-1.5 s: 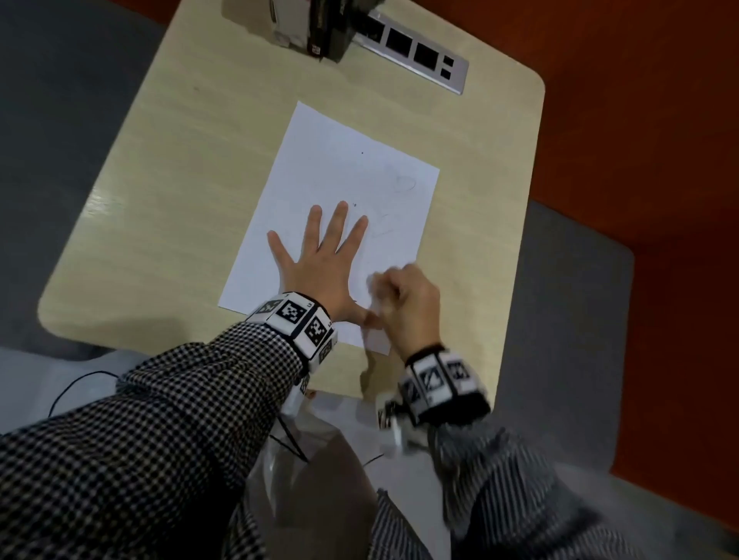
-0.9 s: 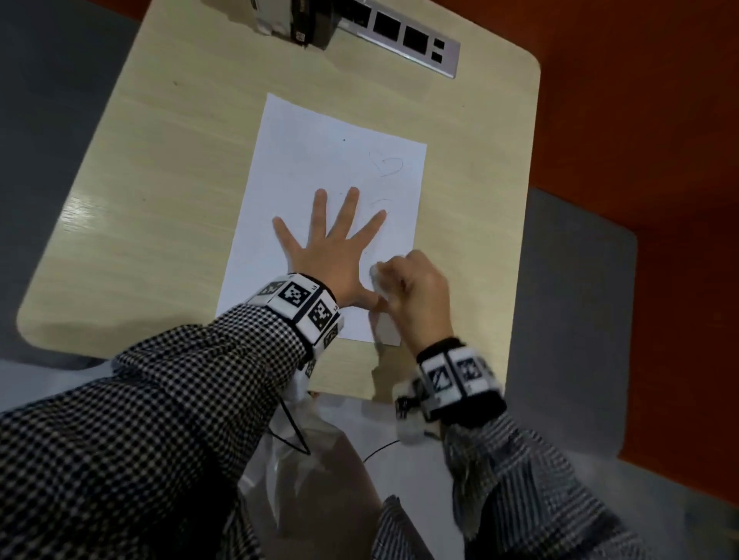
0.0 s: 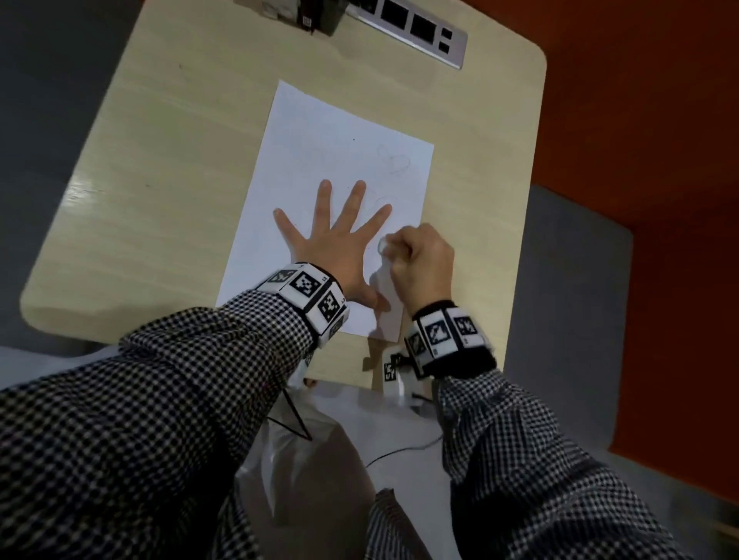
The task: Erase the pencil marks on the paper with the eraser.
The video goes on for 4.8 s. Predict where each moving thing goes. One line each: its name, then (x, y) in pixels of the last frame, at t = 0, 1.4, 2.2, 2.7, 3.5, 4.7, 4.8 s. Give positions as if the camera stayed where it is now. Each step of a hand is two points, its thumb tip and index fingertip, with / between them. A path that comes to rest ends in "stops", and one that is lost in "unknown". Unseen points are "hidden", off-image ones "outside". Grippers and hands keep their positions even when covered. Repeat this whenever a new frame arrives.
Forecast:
white sheet of paper: (331, 215) (328, 211) (318, 229) (319, 230) (319, 230) (320, 227) (318, 223)
small white eraser: (383, 246) (373, 285) (354, 225) (355, 209) (358, 227) (371, 211) (377, 220)
left hand: (391, 306)/(388, 203) (369, 325)/(384, 215) (372, 267)/(347, 169) (375, 270)/(346, 169) (375, 269)/(345, 168) (380, 273)/(366, 172) (376, 270)/(370, 169)
right hand: (393, 247)/(390, 253) (381, 286)/(379, 286) (360, 226)/(366, 232) (362, 208)/(364, 219) (363, 226)/(368, 237) (379, 209)/(378, 217) (385, 221)/(383, 223)

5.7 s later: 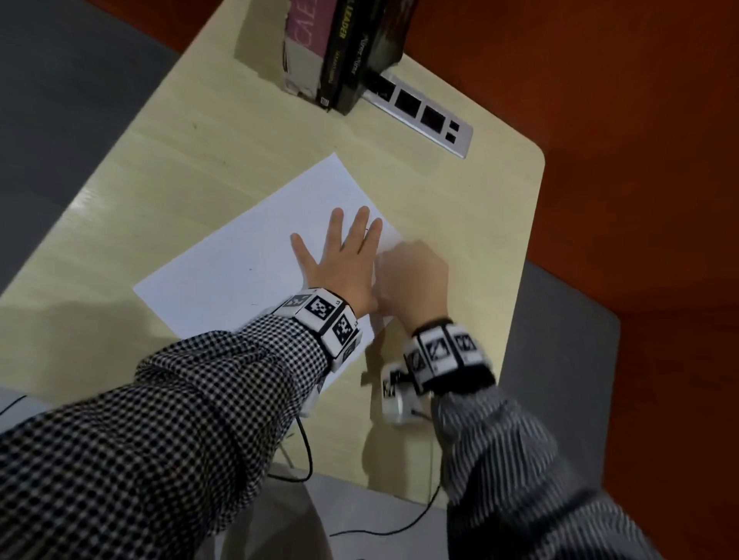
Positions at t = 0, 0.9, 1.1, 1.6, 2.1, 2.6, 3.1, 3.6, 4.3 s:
small white eraser: (378, 263) (379, 278) (384, 238) (386, 272) (390, 244) (392, 269) (396, 250) (396, 270) (400, 276)
left hand: (390, 297)/(376, 217) (379, 289)/(375, 215) (395, 301)/(375, 217) (395, 300)/(374, 216) (400, 304)/(375, 216) stops
right hand: (387, 261)/(386, 268) (387, 279)/(388, 293) (390, 241)/(388, 246) (393, 270)/(394, 283) (400, 247)/(395, 249) (402, 270)/(400, 275) (407, 254)/(399, 254) (408, 273)/(404, 278) (411, 280)/(406, 286)

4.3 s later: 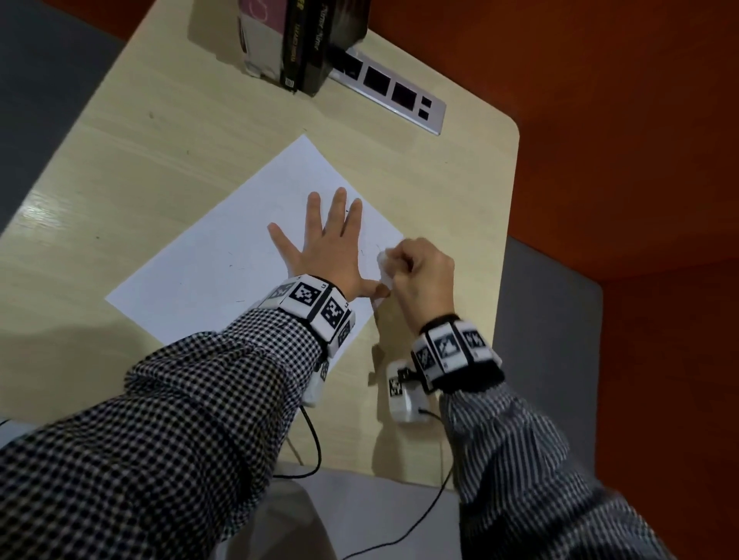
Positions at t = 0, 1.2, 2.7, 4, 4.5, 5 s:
white sheet of paper: (270, 269) (270, 269) (297, 298) stops
small white eraser: (383, 259) (370, 243) (378, 252) (381, 223) (366, 246) (367, 226)
left hand: (391, 287)/(354, 198) (375, 280)/(356, 200) (383, 285)/(377, 211) (385, 284)/(377, 207) (378, 275)/(376, 206) (382, 287)/(370, 205)
right hand: (395, 262)/(391, 268) (383, 248)/(372, 246) (387, 251)/(381, 252) (391, 225)/(382, 227) (378, 252)/(369, 253) (379, 228)/(369, 230)

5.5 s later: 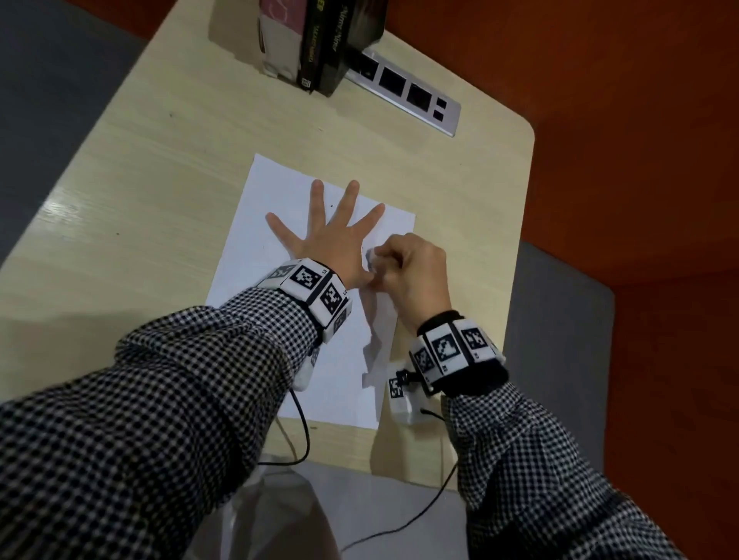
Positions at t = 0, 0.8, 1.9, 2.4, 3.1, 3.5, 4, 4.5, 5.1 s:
small white eraser: (372, 256) (366, 256) (355, 279) (362, 255) (364, 265) (366, 280) (383, 243) (375, 279) (384, 248)
left hand: (384, 275)/(381, 203) (376, 310)/(371, 217) (362, 286)/(370, 214) (377, 303)/(371, 215) (376, 306)/(372, 214) (376, 306)/(370, 214) (382, 310)/(371, 213) (379, 306)/(385, 232) (386, 320)/(383, 229)
right hand: (378, 265)/(371, 268) (374, 259)/(373, 267) (363, 284)/(369, 298) (376, 255)/(373, 265) (373, 267)/(376, 279) (379, 282)/(379, 294) (395, 245)/(389, 251) (385, 284)/(384, 292) (395, 249)/(389, 253)

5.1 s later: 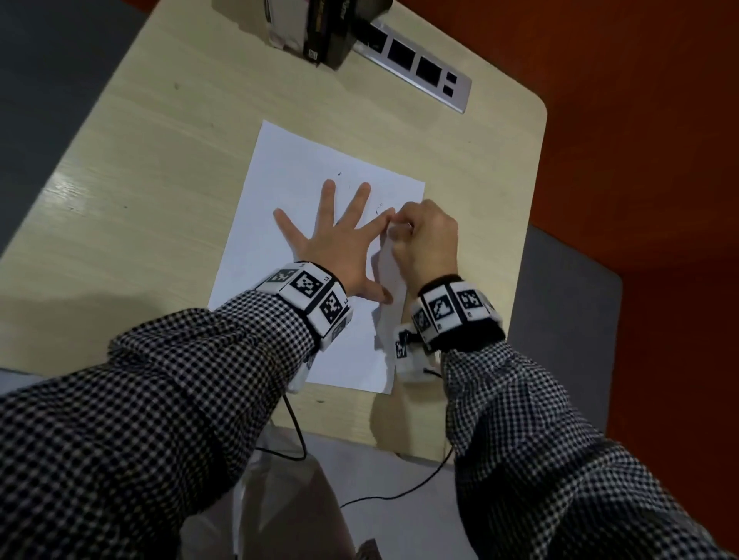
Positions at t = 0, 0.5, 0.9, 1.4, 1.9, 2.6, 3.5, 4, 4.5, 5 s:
white sheet of paper: (316, 259) (316, 259) (316, 259) (316, 259) (306, 268) (308, 271) (311, 269) stops
small white eraser: (391, 226) (378, 264) (375, 258) (414, 221) (390, 192) (385, 208) (371, 205) (361, 234) (348, 282) (343, 249)
left hand: (392, 299)/(391, 207) (383, 289)/(390, 202) (372, 283)/(391, 204) (397, 297)/(384, 200) (403, 259)/(380, 174) (400, 263)/(384, 174) (381, 258)/(375, 179) (369, 255)/(377, 179) (361, 309)/(354, 210) (363, 313)/(356, 211)
right hand: (403, 227)/(397, 231) (387, 266)/(388, 277) (381, 264)/(373, 264) (417, 224)/(414, 222) (399, 194)/(393, 198) (397, 211)/(386, 214) (384, 208)/(377, 213) (370, 244)/(366, 249) (358, 287)/(365, 299) (355, 250)/(350, 257)

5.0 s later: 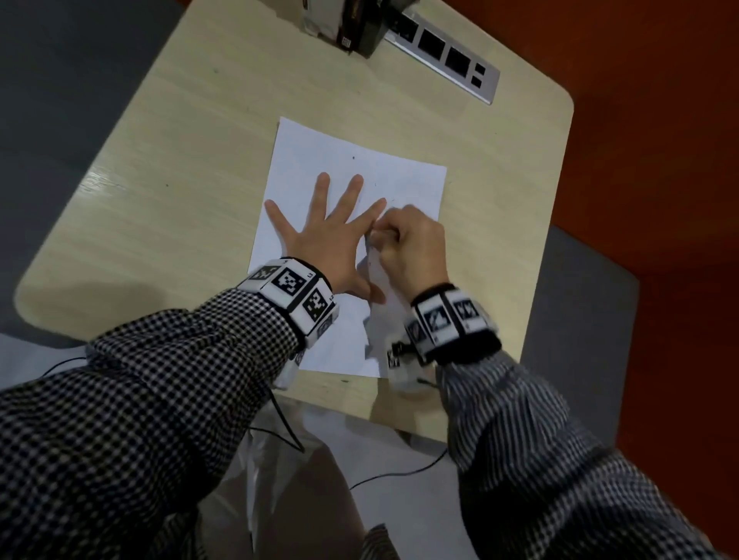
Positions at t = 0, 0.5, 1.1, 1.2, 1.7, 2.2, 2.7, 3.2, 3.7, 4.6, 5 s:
small white eraser: (371, 234) (386, 248) (402, 229) (404, 223) (397, 282) (398, 254) (383, 298) (393, 293) (410, 277) (409, 276) (392, 299)
left hand: (387, 298)/(384, 197) (388, 300)/(383, 195) (388, 299)/(383, 196) (390, 293)/(386, 190) (394, 335)/(396, 233) (394, 333)/(398, 230) (392, 332)/(397, 231) (393, 333)/(398, 232) (393, 335)/(399, 232) (405, 336)/(410, 238) (396, 328)/(411, 239)
right hand: (383, 235)/(377, 242) (396, 247)/(397, 259) (407, 231)/(403, 234) (411, 223)/(406, 222) (405, 286)/(408, 297) (406, 253)/(405, 263) (391, 297)/(397, 315) (402, 295)/(402, 305) (418, 278)/(419, 292) (417, 276)/(415, 286) (403, 300)/(401, 315)

